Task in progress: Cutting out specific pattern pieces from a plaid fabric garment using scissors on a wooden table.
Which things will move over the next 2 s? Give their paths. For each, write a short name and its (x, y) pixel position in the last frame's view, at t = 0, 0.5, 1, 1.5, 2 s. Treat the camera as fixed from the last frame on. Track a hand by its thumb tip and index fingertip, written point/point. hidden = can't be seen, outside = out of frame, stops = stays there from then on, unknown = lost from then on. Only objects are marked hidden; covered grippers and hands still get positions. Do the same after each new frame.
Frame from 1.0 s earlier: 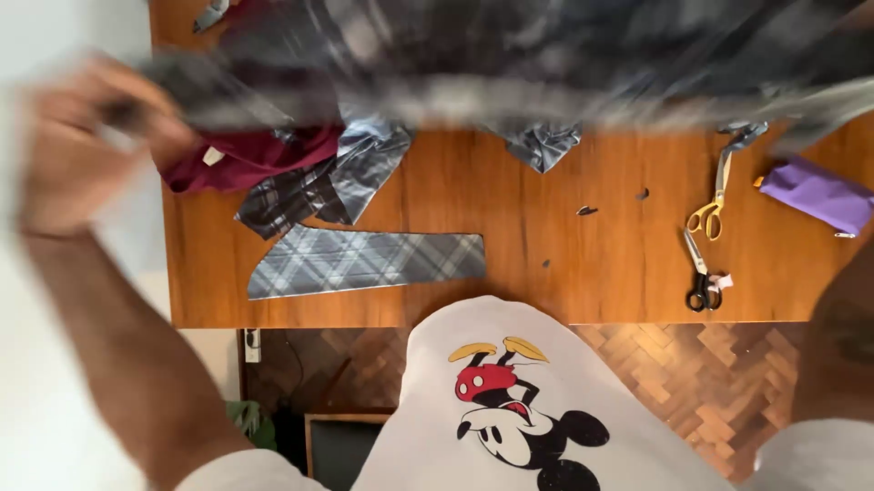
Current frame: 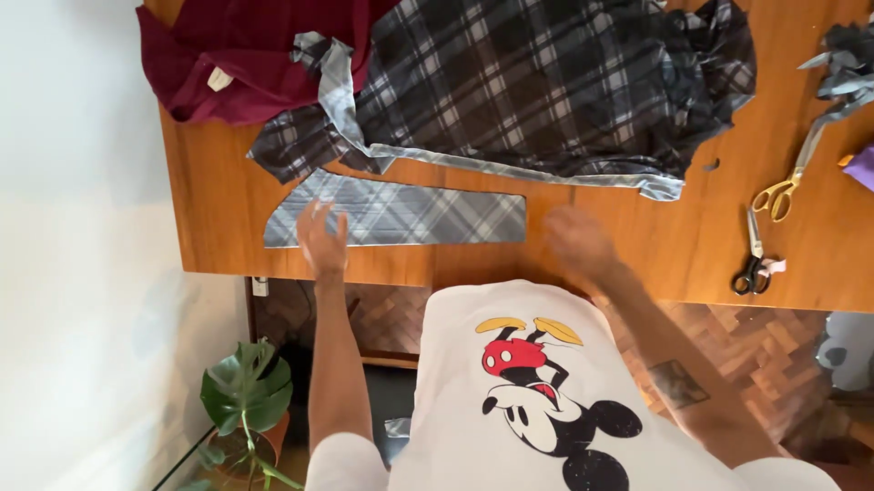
dark plaid garment: (512, 89) (512, 89) (512, 89) (534, 83) (559, 81)
light gray plaid pattern piece: (391, 215) (389, 221) (477, 242) (495, 249) (495, 249)
left hand: (347, 214)/(333, 203) (352, 251)/(333, 236) (425, 266)/(410, 252) (372, 156)/(368, 143) (384, 174)/(371, 123)
right hand: (553, 240)/(547, 221) (524, 268)/(515, 246) (595, 296)/(592, 271) (659, 175)/(668, 166) (714, 192)/(715, 135)

